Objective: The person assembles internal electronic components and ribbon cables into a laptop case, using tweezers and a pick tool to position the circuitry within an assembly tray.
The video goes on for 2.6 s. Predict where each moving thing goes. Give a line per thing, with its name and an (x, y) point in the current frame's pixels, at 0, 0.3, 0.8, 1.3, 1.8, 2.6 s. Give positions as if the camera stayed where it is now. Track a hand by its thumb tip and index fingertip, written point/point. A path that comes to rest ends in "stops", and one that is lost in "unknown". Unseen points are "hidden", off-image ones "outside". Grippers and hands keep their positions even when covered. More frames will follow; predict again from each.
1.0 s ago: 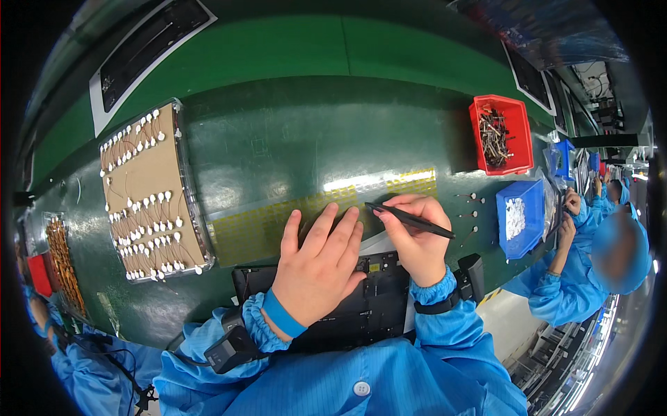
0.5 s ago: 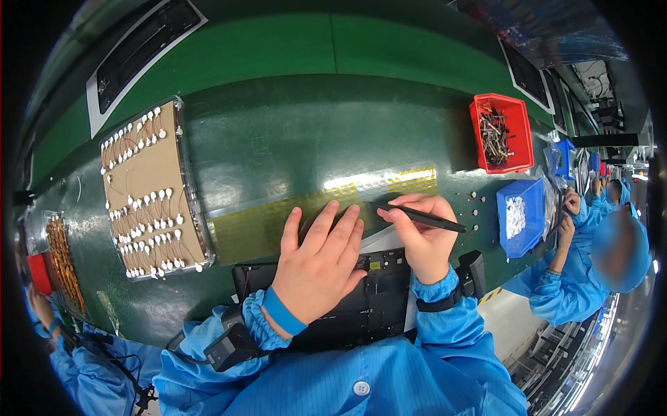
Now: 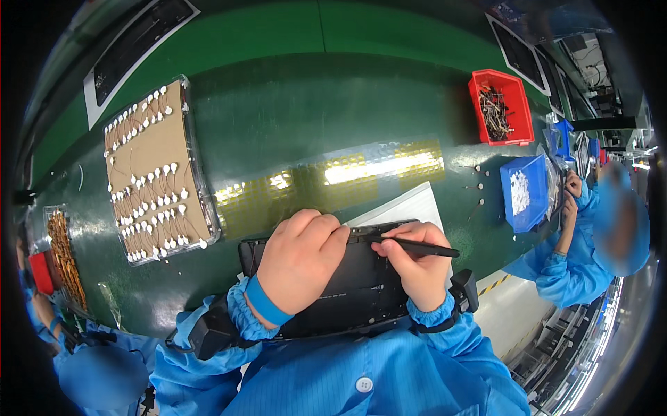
black tweezers: (417, 246) (415, 245) (415, 245) (411, 246) (515, 113) (506, 90)
left hand: (329, 249)/(344, 231) (329, 246)/(344, 231) (336, 253)/(354, 236) (330, 245)/(345, 228) (324, 238)/(329, 231) (328, 238)/(331, 231)
right hand: (384, 244)/(399, 241) (386, 241)/(401, 239) (381, 242)/(398, 241) (378, 244)/(388, 241) (514, 123)/(511, 125) (502, 98)/(507, 93)

